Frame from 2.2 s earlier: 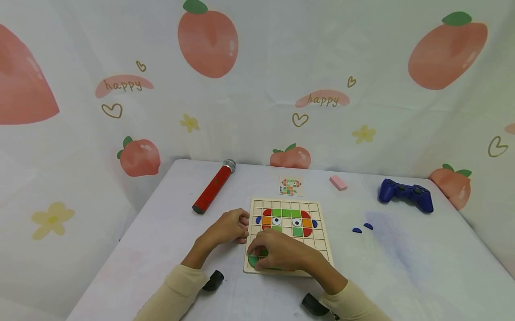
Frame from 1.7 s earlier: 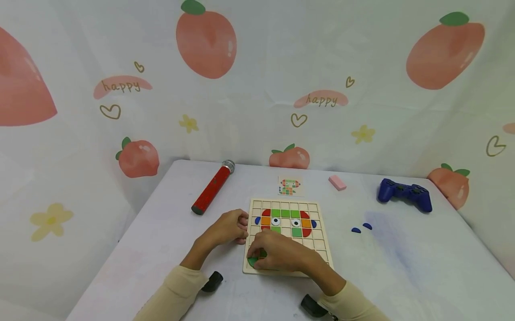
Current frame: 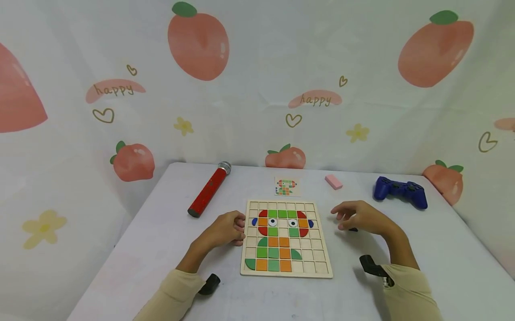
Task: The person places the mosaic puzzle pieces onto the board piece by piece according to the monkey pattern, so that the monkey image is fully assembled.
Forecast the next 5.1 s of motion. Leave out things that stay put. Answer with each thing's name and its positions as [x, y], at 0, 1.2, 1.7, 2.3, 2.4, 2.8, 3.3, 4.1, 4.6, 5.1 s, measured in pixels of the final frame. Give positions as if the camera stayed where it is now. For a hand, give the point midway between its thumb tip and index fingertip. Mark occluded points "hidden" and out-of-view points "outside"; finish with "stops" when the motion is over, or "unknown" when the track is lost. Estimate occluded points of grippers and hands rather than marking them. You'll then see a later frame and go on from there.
blue semicircle puzzle piece: [352, 229] [351, 229] [349, 227] [333, 218] [329, 218] [306, 220] [281, 234] [255, 247] [250, 250] [248, 251]
right hand: [333, 222] [351, 232] [348, 232] [331, 223] [325, 222] [303, 224] [278, 239] [250, 253] [246, 255] [245, 255]

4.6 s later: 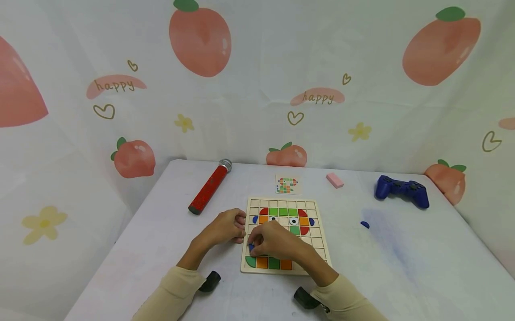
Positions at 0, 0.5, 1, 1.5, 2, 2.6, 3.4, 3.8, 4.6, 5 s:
blue semicircle puzzle piece: [365, 224] [365, 224] [365, 224] [365, 224] hidden hidden [365, 226] [364, 228] [348, 221] [332, 217]
right hand: [246, 253] [246, 253] [260, 245] [295, 229] [323, 219] [354, 218] [366, 225] [363, 231] [346, 225] [329, 222]

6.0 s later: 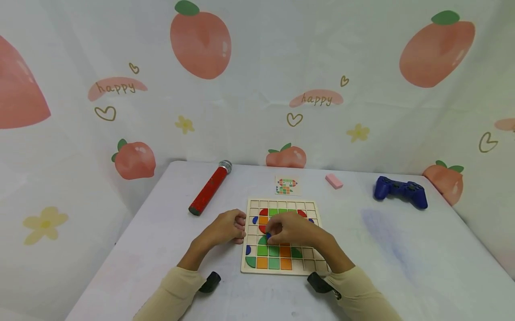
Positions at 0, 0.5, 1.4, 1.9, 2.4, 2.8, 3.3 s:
blue semicircle puzzle piece: [268, 235] [254, 236] [249, 239] stops
right hand: [264, 241] [249, 243] [245, 241] [250, 232] [250, 219] [249, 217] unknown

